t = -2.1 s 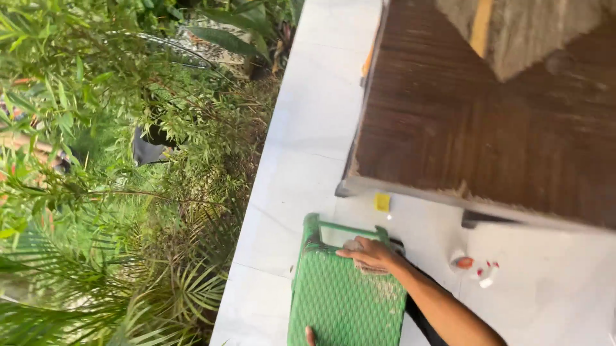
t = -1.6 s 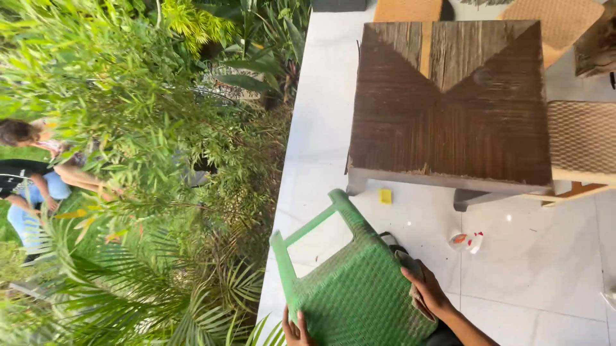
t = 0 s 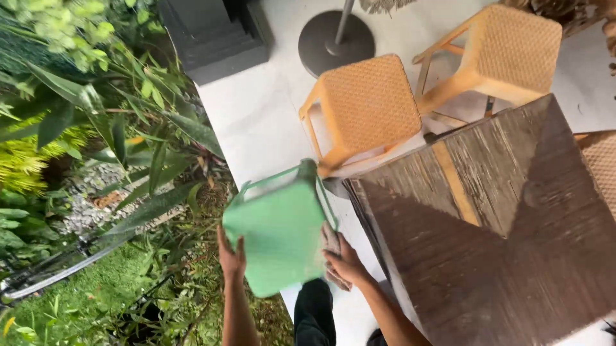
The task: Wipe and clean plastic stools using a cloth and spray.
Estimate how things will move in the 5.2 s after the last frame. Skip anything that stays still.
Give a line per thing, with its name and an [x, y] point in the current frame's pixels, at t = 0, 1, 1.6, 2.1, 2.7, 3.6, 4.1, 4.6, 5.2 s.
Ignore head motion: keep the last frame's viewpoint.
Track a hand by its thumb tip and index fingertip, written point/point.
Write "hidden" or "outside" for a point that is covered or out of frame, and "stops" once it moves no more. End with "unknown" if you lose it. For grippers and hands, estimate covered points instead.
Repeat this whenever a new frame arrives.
green plastic stool: [279, 234] [436, 91] stops
beige woven-pattern plastic stool: hidden outside outside outside outside outside outside outside [613, 324]
brownish cleaning cloth: [333, 258] outside outside outside outside outside outside outside outside
left hand: [241, 232]/[219, 223] [319, 263]/[310, 256] [439, 315]/[428, 308] outside outside outside outside outside outside
right hand: [322, 252]/[330, 231] outside outside outside outside outside outside unknown

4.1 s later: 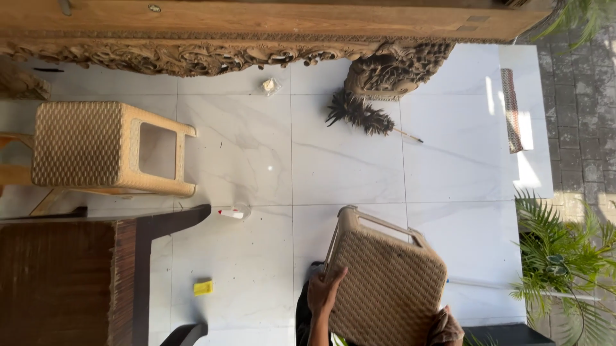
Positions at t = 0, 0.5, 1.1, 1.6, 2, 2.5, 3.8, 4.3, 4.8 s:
beige woven-pattern plastic stool: [385, 284] [415, 258] [274, 209] [202, 308] [190, 297] [176, 315] [219, 241] [237, 248] [239, 250]
brownish cleaning cloth: [444, 327] [419, 319] [314, 287] outside outside outside [201, 255] [215, 252] [200, 270]
left hand: [344, 269]/[336, 280] [309, 308]/[304, 310] outside outside outside outside [150, 315]/[175, 303] [145, 328]/[170, 323] [162, 317]/[175, 313]

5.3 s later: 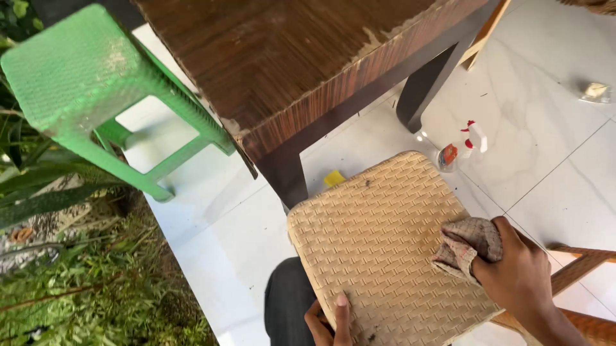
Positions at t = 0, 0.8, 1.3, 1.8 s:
beige woven-pattern plastic stool: [390, 252] [399, 245] [381, 216] [389, 225]
brownish cleaning cloth: [467, 247] [462, 209] hidden hidden
left hand: [340, 293]/[323, 299] [371, 285]/[348, 286] [352, 278]/[324, 261] [486, 260]/[446, 214]
right hand: [473, 249]/[492, 222] [471, 211]/[483, 179] unknown

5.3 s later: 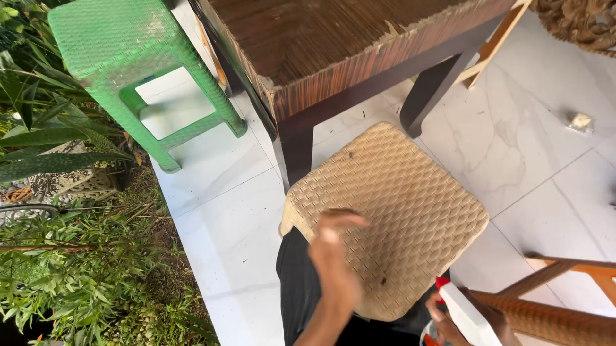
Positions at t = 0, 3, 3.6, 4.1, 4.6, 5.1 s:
beige woven-pattern plastic stool: [385, 219] [357, 205] [355, 202] [355, 206] [358, 209] [363, 213]
brownish cleaning cloth: hidden hidden [337, 246] [293, 185] [303, 157] [297, 168]
spray bottle with red and white trigger: [456, 319] hidden [442, 315] stops
left hand: [331, 237]/[361, 226] [269, 177]/[273, 166] [271, 177]/[275, 165] [252, 183]/[276, 167] [262, 185]/[280, 169] [267, 184]/[285, 171]

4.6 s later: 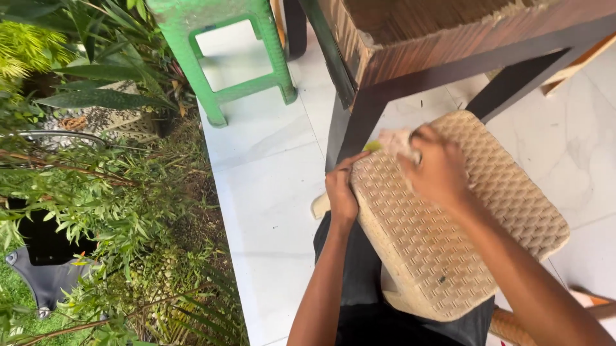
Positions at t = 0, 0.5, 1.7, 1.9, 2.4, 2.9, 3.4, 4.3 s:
beige woven-pattern plastic stool: [452, 216] [457, 221] [433, 219] [433, 217] [451, 218] [441, 221] [435, 216] [436, 214]
brownish cleaning cloth: [400, 146] [397, 157] [438, 149] [382, 192] [402, 202] [409, 150] [457, 111] [356, 215]
left hand: [347, 167]/[367, 153] [352, 166]/[370, 157] [339, 163]/[361, 158] [352, 169]/[359, 155] [370, 177]/[371, 156] [354, 179]/[357, 156] [352, 182]/[356, 161] [314, 173]/[344, 162]
right hand: [398, 160]/[405, 150] [376, 172]/[388, 159] [433, 167]/[443, 159] [396, 211]/[401, 197] [418, 214]/[418, 195] [427, 150]/[415, 134] [446, 129]/[442, 113] [366, 219]/[361, 209]

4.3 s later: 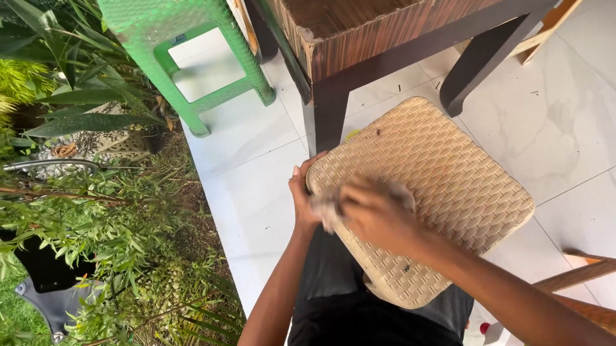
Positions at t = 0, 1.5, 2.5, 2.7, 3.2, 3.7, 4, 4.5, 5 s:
beige woven-pattern plastic stool: [419, 202] [424, 188] [411, 192] [412, 196] [426, 213] [425, 221] [430, 218] stops
brownish cleaning cloth: [339, 207] [388, 284] [483, 169] [479, 171] [474, 137] [421, 127] [408, 124] [423, 129] [367, 168]
left hand: [297, 168]/[328, 155] [320, 164]/[330, 152] [320, 164]/[331, 153] [321, 164]/[332, 154] [364, 167]/[339, 163] [366, 168]/[340, 165] [365, 166]/[341, 164] [356, 161]/[341, 161] [346, 159]/[341, 162]
right hand: [349, 210]/[344, 201] [410, 299]/[405, 286] [484, 186]/[490, 182] [488, 185]/[488, 174] [474, 151]/[480, 144] [423, 139]/[423, 128] [410, 140]/[407, 123] [426, 150]/[428, 126] [391, 175]/[377, 163]

